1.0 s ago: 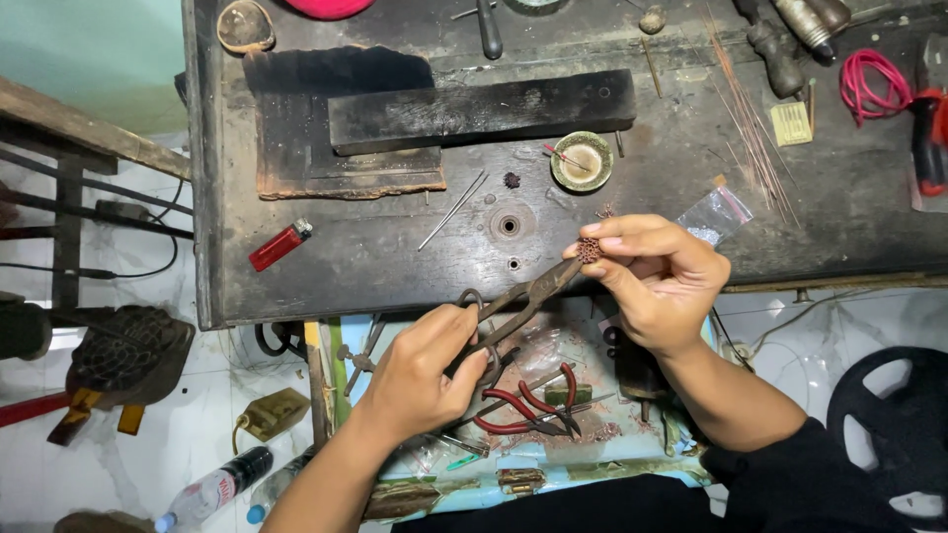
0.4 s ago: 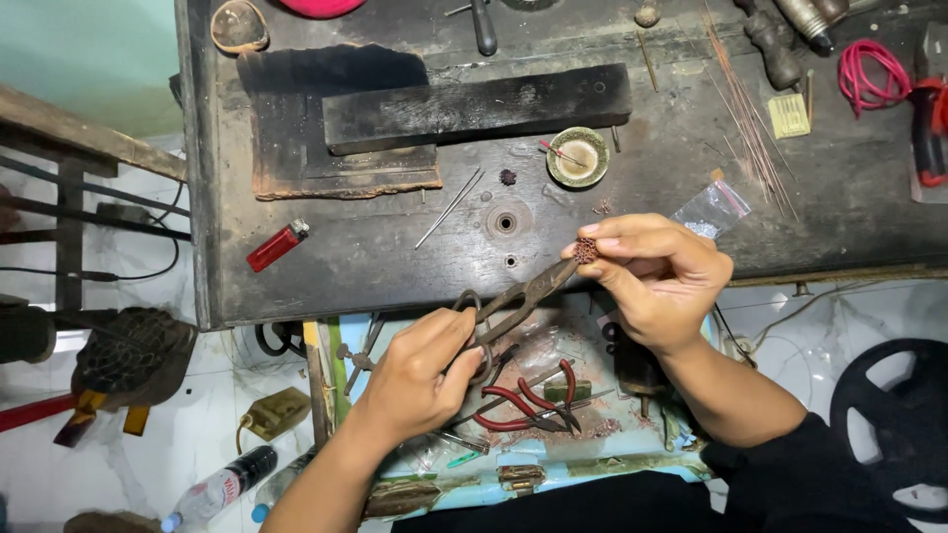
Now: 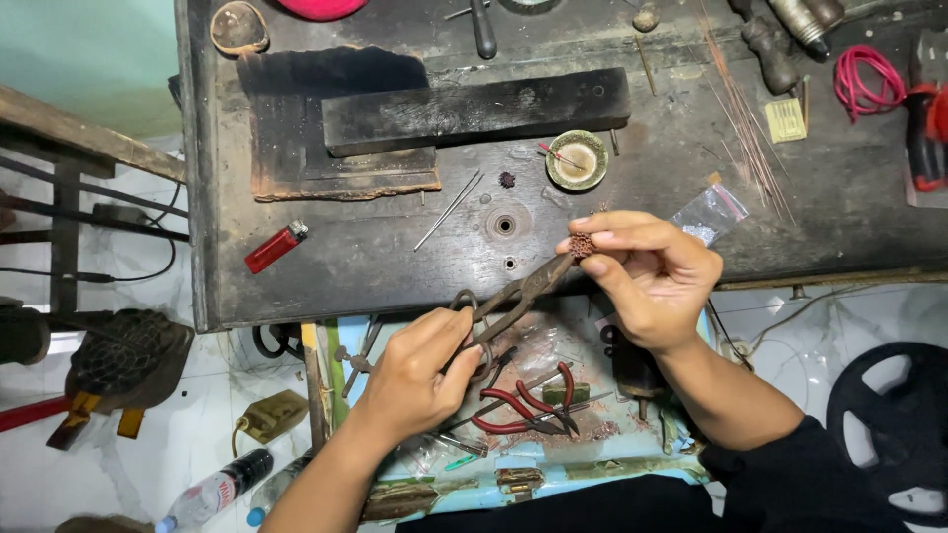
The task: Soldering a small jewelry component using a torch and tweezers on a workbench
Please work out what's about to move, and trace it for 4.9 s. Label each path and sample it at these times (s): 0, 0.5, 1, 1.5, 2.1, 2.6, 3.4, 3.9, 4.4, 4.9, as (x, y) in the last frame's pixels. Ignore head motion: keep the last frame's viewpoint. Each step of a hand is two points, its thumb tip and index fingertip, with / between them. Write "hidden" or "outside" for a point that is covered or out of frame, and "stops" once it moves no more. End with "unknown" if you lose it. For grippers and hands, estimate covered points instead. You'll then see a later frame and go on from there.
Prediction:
left hand: (479, 339)/(477, 336) (478, 337)/(475, 322) (473, 339)/(471, 313) (474, 338)/(474, 317) (477, 344)/(474, 312) (483, 340)/(479, 324) (485, 343)/(478, 337) (485, 348)/(482, 341) (487, 348)/(482, 330) (490, 346)/(486, 331)

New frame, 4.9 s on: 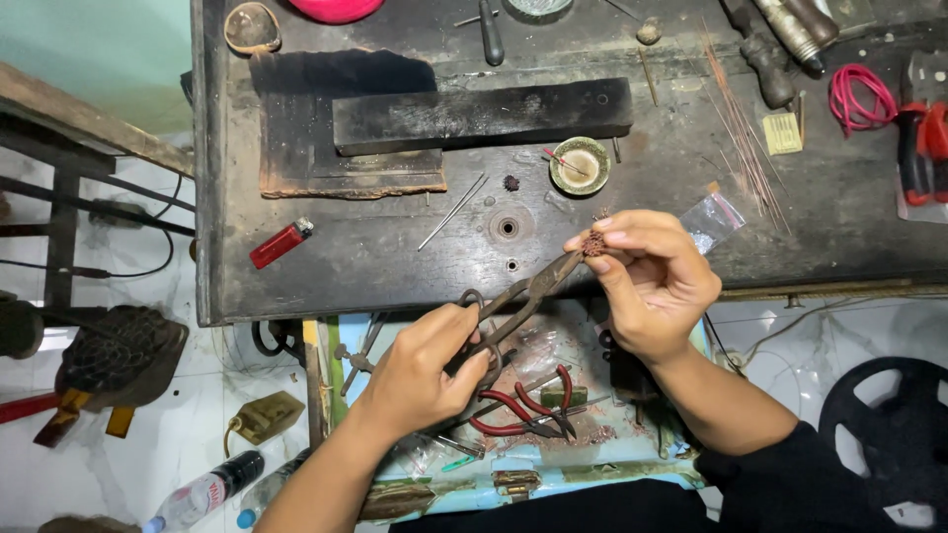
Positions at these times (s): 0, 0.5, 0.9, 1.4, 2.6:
left hand: (492, 345)/(487, 330) (496, 346)/(490, 333) (493, 348)/(486, 340) (483, 345)/(483, 335) (484, 348)/(484, 311)

